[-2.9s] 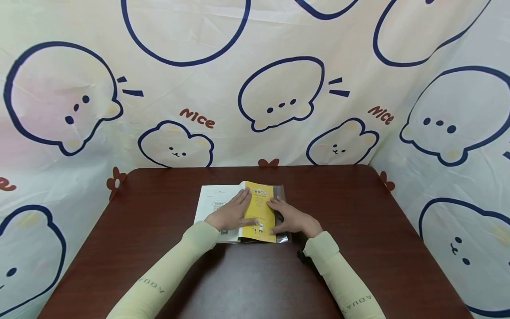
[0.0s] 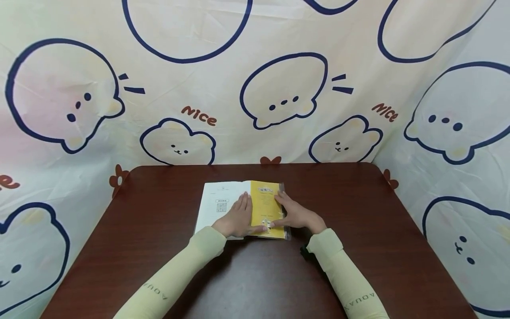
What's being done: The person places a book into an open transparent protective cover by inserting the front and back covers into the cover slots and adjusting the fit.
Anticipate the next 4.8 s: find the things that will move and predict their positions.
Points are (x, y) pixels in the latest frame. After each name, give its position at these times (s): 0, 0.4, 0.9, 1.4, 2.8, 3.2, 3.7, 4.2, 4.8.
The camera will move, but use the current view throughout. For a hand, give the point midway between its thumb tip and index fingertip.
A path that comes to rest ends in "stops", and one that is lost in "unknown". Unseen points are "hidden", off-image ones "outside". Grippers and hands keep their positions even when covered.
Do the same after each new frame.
left hand: (254, 211) (248, 208) (250, 210) (252, 211) (248, 220) (250, 220) (247, 201) (250, 203) (252, 204)

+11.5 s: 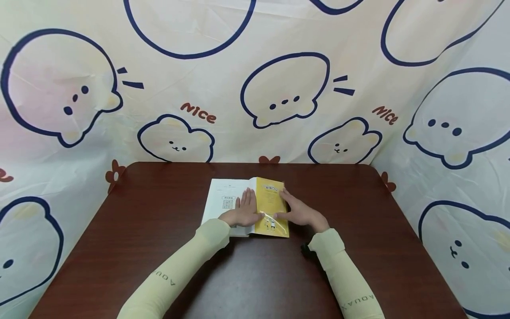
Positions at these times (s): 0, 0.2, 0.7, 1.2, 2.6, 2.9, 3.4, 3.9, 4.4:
yellow book: (247, 207) (247, 207) (248, 207) (245, 205) (226, 206) (227, 207) (228, 207) (236, 209) hidden
transparent plastic book cover: (273, 208) (272, 208) (272, 206) (265, 197) (226, 206) (227, 207) (228, 207) (236, 209) hidden
left hand: (254, 201) (253, 201) (253, 200) (247, 193) (202, 199) (210, 204) (222, 206) (232, 211) unknown
right hand: (271, 201) (273, 198) (279, 192) (269, 182) (228, 209) (228, 211) (227, 210) (236, 213) unknown

